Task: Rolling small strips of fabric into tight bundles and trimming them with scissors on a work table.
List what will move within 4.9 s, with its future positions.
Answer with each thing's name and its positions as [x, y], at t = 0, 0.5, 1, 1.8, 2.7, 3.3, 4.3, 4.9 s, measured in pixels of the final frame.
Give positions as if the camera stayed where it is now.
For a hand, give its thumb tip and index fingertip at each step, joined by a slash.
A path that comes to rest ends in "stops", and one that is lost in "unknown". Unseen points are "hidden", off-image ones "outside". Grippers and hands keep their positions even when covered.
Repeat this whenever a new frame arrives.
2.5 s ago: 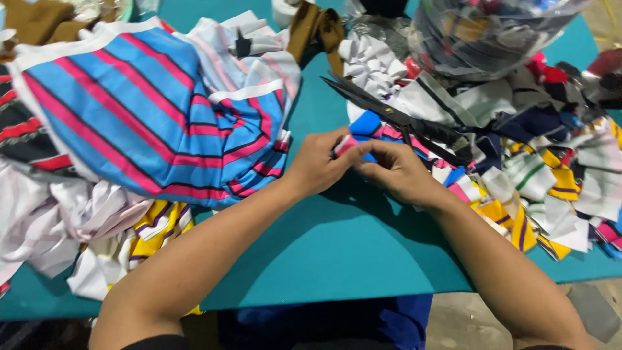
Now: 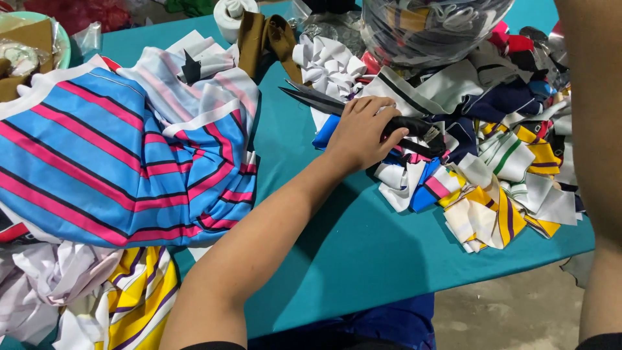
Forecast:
left hand: [405, 130]/[400, 116] [406, 130]/[401, 117] [406, 130]/[400, 116] [426, 165]/[418, 153] [416, 136]/[393, 145] [415, 136]/[398, 142] [376, 88]/[366, 103] [395, 116]/[393, 120]

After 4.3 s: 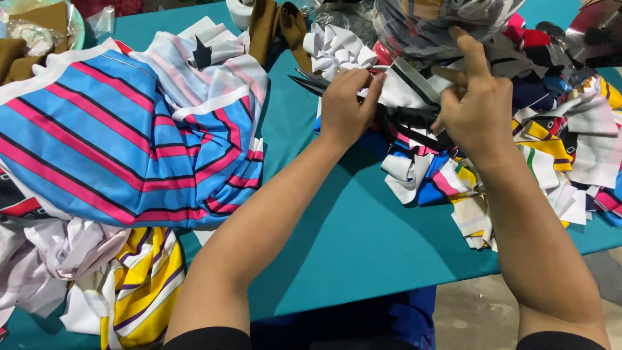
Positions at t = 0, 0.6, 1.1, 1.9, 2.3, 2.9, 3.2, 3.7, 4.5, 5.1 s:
long white strip with black stripe: [413, 84] [418, 87] [468, 64] [357, 99] [384, 132] [381, 145] [393, 147] [393, 150] [305, 145] [264, 172]
left hand: [382, 78]/[372, 94] [401, 108]/[399, 112] [397, 103]/[396, 80] [388, 78]/[388, 95] [412, 139]/[404, 128] [405, 133]/[408, 120] [398, 127]/[411, 114] [420, 125]/[402, 123] [289, 114]/[293, 101] [275, 197]/[299, 179]
right hand: [452, 88]/[450, 35] [415, 103]/[420, 81] [528, 59]/[516, 46] [407, 119]/[424, 85] [400, 112]/[428, 57] [385, 143]/[390, 85] [434, 124]/[429, 100] [465, 108]/[479, 90] [457, 92]/[463, 39] [399, 156]/[377, 106]

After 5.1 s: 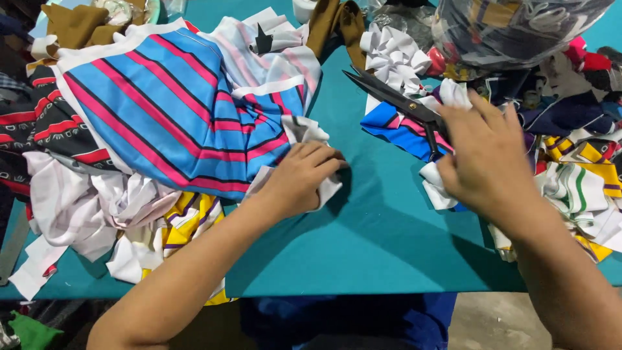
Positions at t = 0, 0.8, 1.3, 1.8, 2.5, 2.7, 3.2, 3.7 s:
long white strip with black stripe: [313, 156] [312, 157] [343, 153] [358, 191] [419, 132] [391, 166] [376, 166] [376, 150]
left hand: [319, 180]/[345, 166] [317, 166]/[333, 160] [354, 192]/[381, 178] [348, 147]/[339, 143] [339, 152]/[342, 139] [363, 173]/[355, 114] [357, 179]/[373, 141] [362, 195]/[365, 116]
right hand: [454, 155]/[439, 104] [391, 137]/[385, 127] [417, 148]/[425, 133] [363, 182]/[366, 154] [443, 101]/[432, 105] [407, 141]/[389, 143] [414, 120]/[400, 112] [397, 131]/[398, 94]

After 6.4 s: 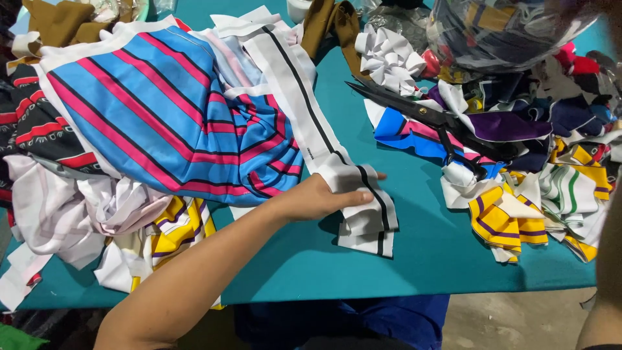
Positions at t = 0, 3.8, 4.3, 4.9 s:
long white strip with black stripe: [316, 136] [311, 124] stops
left hand: [379, 196]/[379, 190] [341, 159]/[318, 173] [338, 157]/[312, 176] [340, 157]/[316, 166]

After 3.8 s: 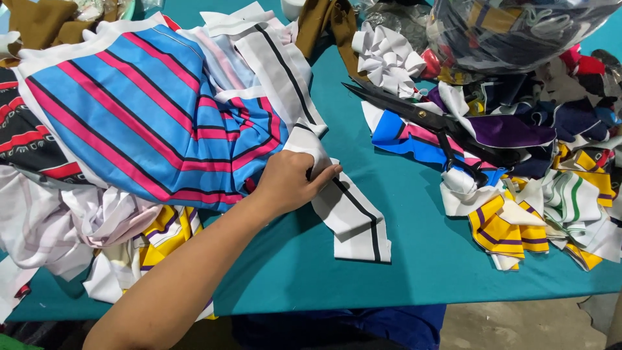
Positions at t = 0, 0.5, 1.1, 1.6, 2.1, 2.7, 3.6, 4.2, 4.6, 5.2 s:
black tailor scissors: [428, 120] [428, 120] [428, 120] [428, 120] [428, 120] [428, 120] [425, 149] [323, 180] [320, 173] [296, 144]
long white strip with black stripe: [306, 131] [307, 134] [306, 139] [306, 138] [311, 142] [309, 145] [302, 155] [275, 158] stops
purple and white fabric scrap: [505, 130] [505, 130] [505, 130] [505, 130] [505, 130] [505, 130] [505, 130] [505, 130] [505, 130] [492, 130]
left hand: [337, 166]/[314, 180] [335, 165]/[307, 184] [336, 165]/[312, 174] [332, 159]/[311, 162] [337, 170]/[302, 181] [338, 175]/[315, 181] [335, 172]/[314, 179] [331, 160]/[350, 153] [323, 155]/[344, 153] [287, 120]/[312, 124]

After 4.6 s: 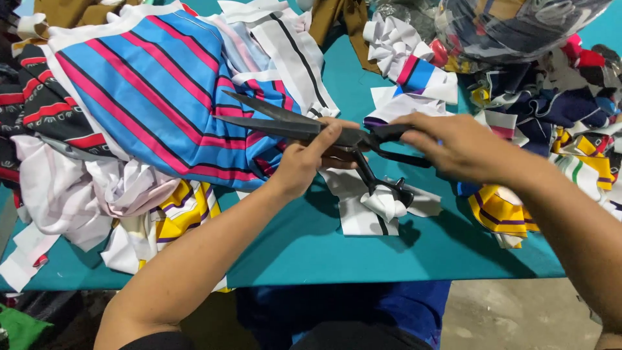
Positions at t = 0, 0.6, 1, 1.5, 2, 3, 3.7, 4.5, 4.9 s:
black tailor scissors: [340, 136] [315, 115] [311, 121] [327, 122] [424, 87] [392, 92] [390, 96] [395, 91] [389, 98]
purple and white fabric scrap: [413, 105] [497, 117] [496, 129] stops
left hand: [339, 128]/[358, 128] [305, 96]/[326, 104] [318, 100]/[332, 107] [308, 100]/[347, 101] [335, 135]/[347, 119] [366, 189]/[395, 172] [367, 167]/[378, 144] [386, 183]/[382, 169] [372, 164]/[377, 167]
right hand: [406, 140]/[393, 130] [506, 128]/[519, 130] [361, 168]/[355, 115] [372, 164]/[349, 137] [405, 148]/[411, 108] [381, 160]/[388, 117] [379, 174]/[382, 120] [379, 162]/[387, 109] [373, 169]/[379, 109]

